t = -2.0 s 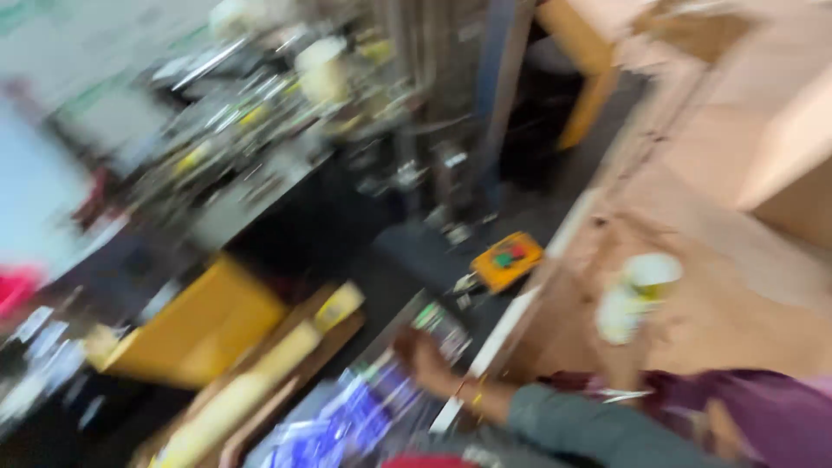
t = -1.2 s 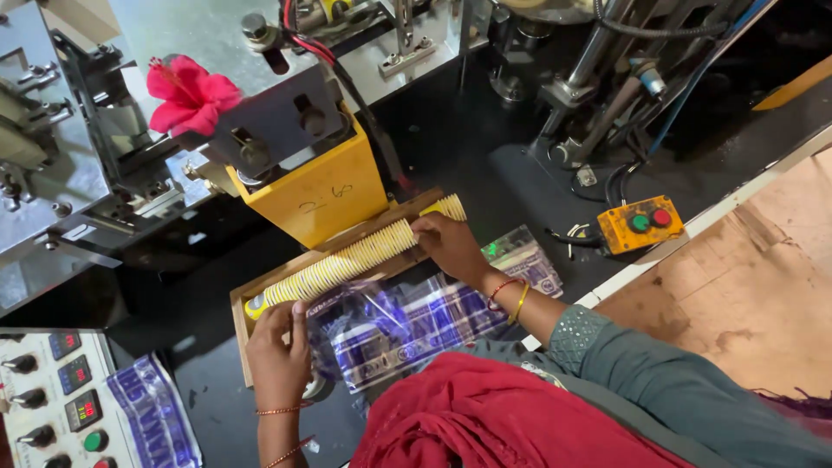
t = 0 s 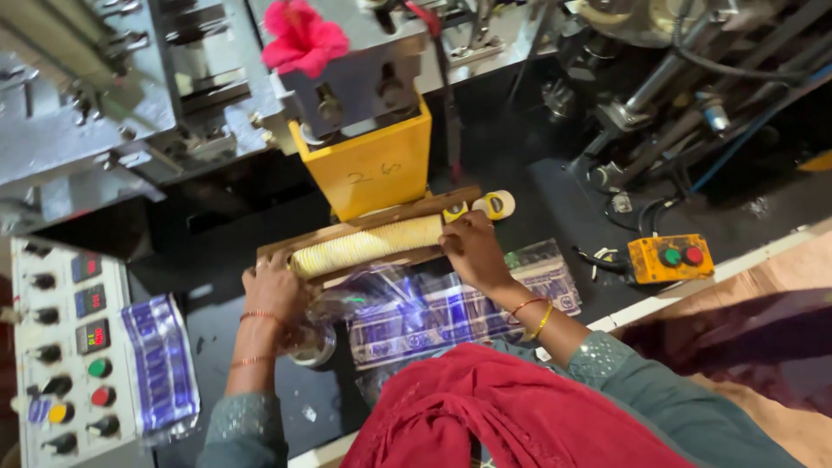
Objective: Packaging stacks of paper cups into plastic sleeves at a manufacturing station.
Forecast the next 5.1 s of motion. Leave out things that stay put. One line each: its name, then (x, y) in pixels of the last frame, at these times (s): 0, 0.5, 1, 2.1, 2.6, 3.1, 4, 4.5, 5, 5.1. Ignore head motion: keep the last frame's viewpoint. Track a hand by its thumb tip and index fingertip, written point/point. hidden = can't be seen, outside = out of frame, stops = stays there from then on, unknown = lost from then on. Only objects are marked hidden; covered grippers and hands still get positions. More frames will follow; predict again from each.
long stack of yellow paper cups: (367, 246) (349, 263) (366, 312) (387, 325) (390, 323) (394, 329) (392, 341) (397, 352) (401, 363) (401, 361)
clear plastic sleeve with purple print: (358, 292) (276, 330) (291, 323) (310, 336) (316, 340) (321, 346) (321, 363) (316, 376) (322, 392) (321, 388)
left hand: (311, 282)/(296, 264) (252, 282)/(264, 269) (221, 267)/(241, 230) (251, 281)/(269, 244) (254, 283)/(275, 246) (257, 284)/(279, 246) (251, 291)/(280, 255) (245, 303)/(280, 258) (246, 310)/(287, 256) (247, 310)/(289, 256)
right hand: (444, 240)/(446, 234) (489, 309)/(490, 266) (519, 425)/(502, 391) (537, 456)/(507, 411) (514, 447)/(496, 411) (506, 448)/(487, 403) (482, 451)/(465, 396) (470, 456)/(453, 400) (456, 459)/(439, 398) (453, 455)/(437, 391)

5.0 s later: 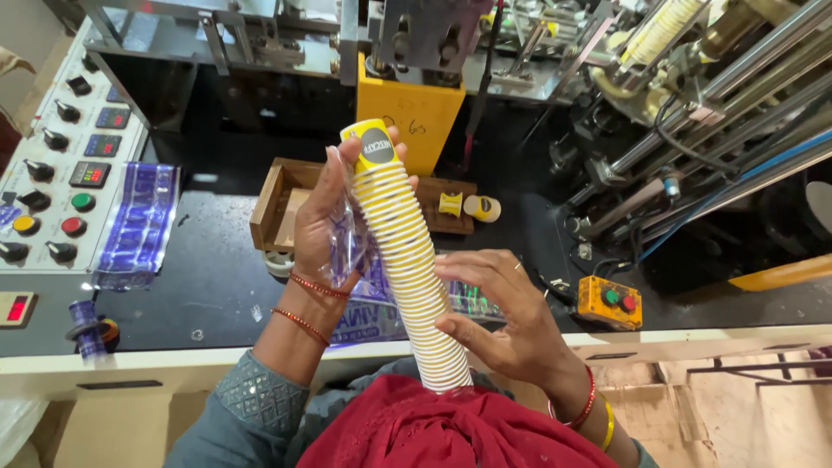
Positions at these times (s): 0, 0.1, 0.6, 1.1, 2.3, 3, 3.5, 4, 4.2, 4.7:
long stack of yellow paper cups: (408, 260) (409, 258) (410, 256) (416, 256) (437, 267) (388, 263) (380, 245) (366, 220) (372, 236) (389, 211)
clear plastic sleeve with purple print: (347, 244) (348, 240) (349, 242) (352, 245) (379, 276) (316, 261) (327, 255) (322, 232) (332, 235) (385, 299)
yellow paper cup: (450, 203) (450, 203) (450, 203) (450, 203) (450, 203) (450, 203) (399, 102) (312, 101) (295, 155) (322, 198)
left hand: (324, 152)/(369, 127) (325, 152)/(370, 127) (328, 148)/(380, 126) (336, 148)/(381, 129) (366, 160)/(410, 154) (289, 163)/(332, 145) (292, 156)/(336, 146) (293, 140)/(328, 132) (298, 163)/(314, 154) (340, 263)/(354, 263)
right hand: (436, 325)/(440, 273) (435, 321)/(440, 268) (435, 314)/(441, 258) (439, 305)/(444, 243) (450, 283)/(458, 210) (438, 211)/(436, 186) (407, 111)/(409, 101) (385, 242)/(402, 151) (416, 313)/(419, 254) (445, 235)/(449, 199)

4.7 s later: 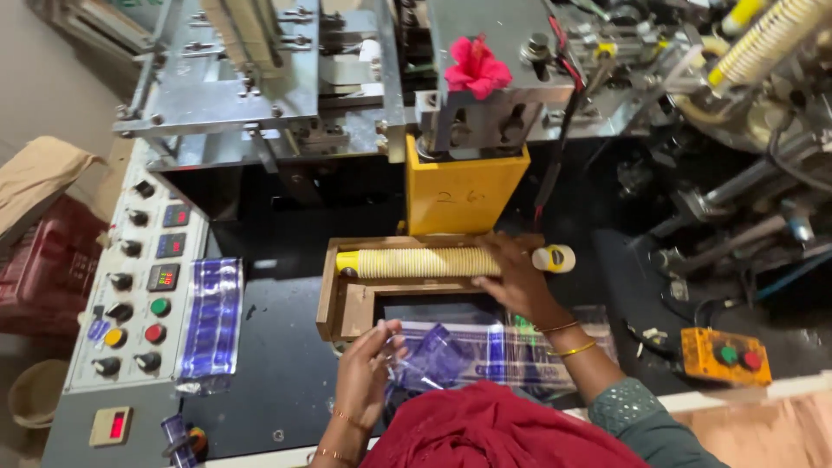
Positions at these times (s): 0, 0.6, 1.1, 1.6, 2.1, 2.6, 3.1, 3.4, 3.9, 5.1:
long stack of yellow paper cups: (419, 263) (413, 258) (423, 279) (518, 305) (504, 356) (505, 341) (478, 392) (491, 310) (486, 369) (525, 401)
clear plastic sleeve with purple print: (429, 358) (393, 336) (380, 314) (446, 286) (436, 209) (469, 215) (441, 360) (491, 310) (486, 369) (525, 401)
yellow paper cup: (348, 263) (342, 261) (394, 228) (473, 178) hidden hidden hidden hidden hidden hidden
left hand: (377, 327)/(391, 322) (362, 275)/(358, 276) (364, 274)/(359, 245) (436, 215)/(434, 209) (433, 187)/(429, 168) (507, 328)/(511, 317) (529, 438)/(532, 408) (591, 435)/(611, 418) (439, 364)/(436, 348) (503, 378)/(496, 359)
right hand: (482, 278)/(480, 239) (513, 248)/(504, 238) (463, 312)/(459, 279) (496, 242)/(478, 185) (468, 288)/(452, 219) (527, 304)/(502, 283) (556, 452)/(531, 390) (522, 357)/(507, 298) (538, 335)/(529, 319) (510, 331)/(499, 321)

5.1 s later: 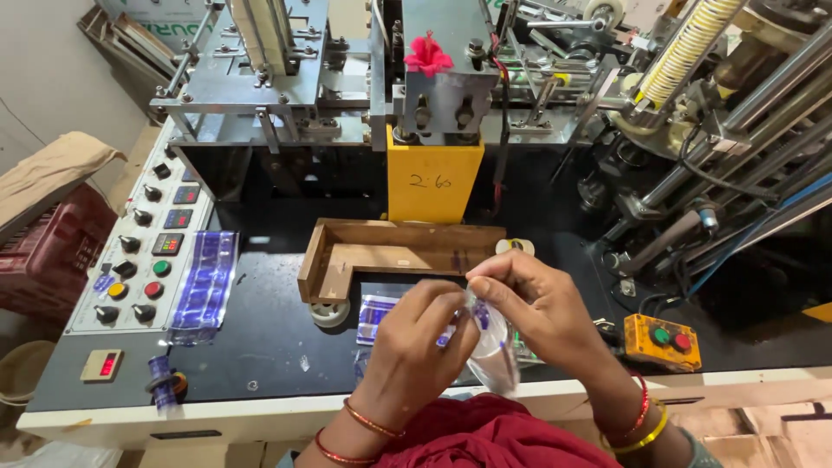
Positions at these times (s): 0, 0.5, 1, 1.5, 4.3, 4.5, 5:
long stack of yellow paper cups: (489, 344) (454, 329) (454, 301) (466, 330) hidden (255, 283) (225, 397)
clear plastic sleeve with purple print: (489, 344) (454, 329) (454, 301) (466, 330) hidden (255, 283) (225, 397)
short stack of yellow paper cups: (682, 52) (682, 52) (682, 52) (682, 52) outside (642, 184) (416, 258)
left hand: (470, 319)/(465, 299) (450, 300)/(449, 288) (447, 298)/(464, 293) (419, 296)/(419, 289) unknown
right hand: (481, 290)/(474, 284) (472, 317)/(473, 288) (471, 308)/(480, 299) (504, 289)/(505, 308) (653, 137)/(708, 139) (577, 214)/(617, 207) (444, 305)/(440, 290)

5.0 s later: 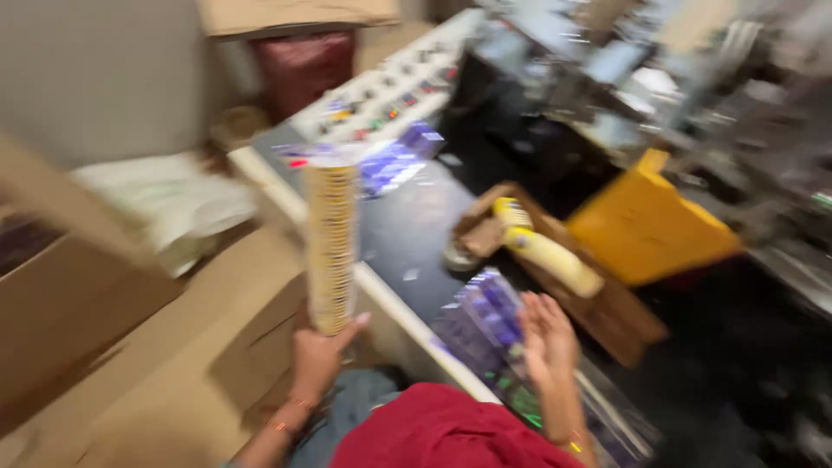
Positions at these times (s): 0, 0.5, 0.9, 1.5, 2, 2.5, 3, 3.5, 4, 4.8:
long stack of yellow paper cups: (333, 244) (284, 345) (185, 326) hidden hidden hidden hidden hidden hidden hidden
clear plastic sleeve with purple print: (333, 244) (284, 345) (185, 326) hidden hidden hidden hidden hidden hidden hidden
clear plastic sleeve with purple print: (465, 335) (465, 335) (465, 335) (465, 335) (465, 335) (465, 335) (499, 349) (518, 352) (581, 286) (697, 288)
left hand: (363, 319)/(346, 308) (327, 341)/(325, 348) (225, 325)/(223, 331) (218, 290)/(213, 282) (301, 293)/(303, 288) (478, 336)/(476, 301) (447, 333)/(442, 302) (473, 334)/(470, 322) (528, 294)/(552, 287) (539, 333)/(550, 333)
right hand: (542, 309)/(546, 293) (591, 301)/(610, 276) (574, 316)/(586, 309) (533, 347)/(537, 344) (554, 375)/(556, 365) (541, 372)/(559, 370) (538, 374)/(559, 373) (540, 365)/(564, 350) (554, 314)/(556, 297) outside

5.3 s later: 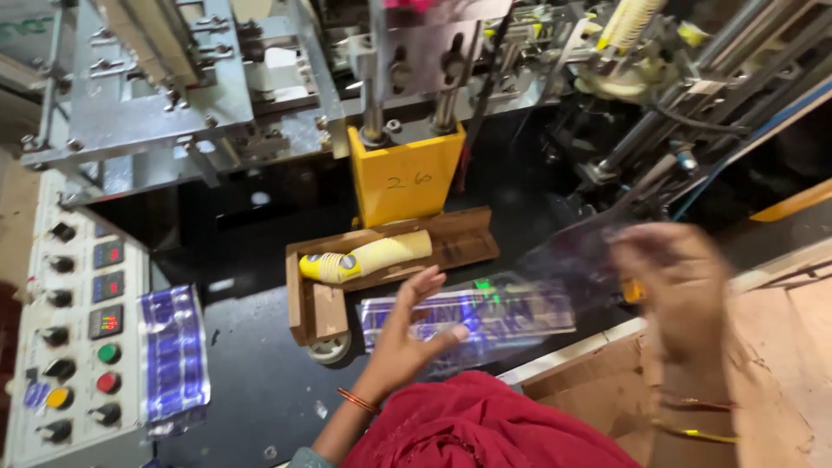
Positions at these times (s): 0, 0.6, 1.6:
clear plastic sleeve with purple print: (553, 286) (554, 279) (530, 283)
left hand: (455, 327)/(435, 273) (417, 318)/(425, 307) (405, 328)/(406, 331)
right hand: (623, 256)/(631, 243) (713, 248)/(726, 244) (663, 253)/(667, 239)

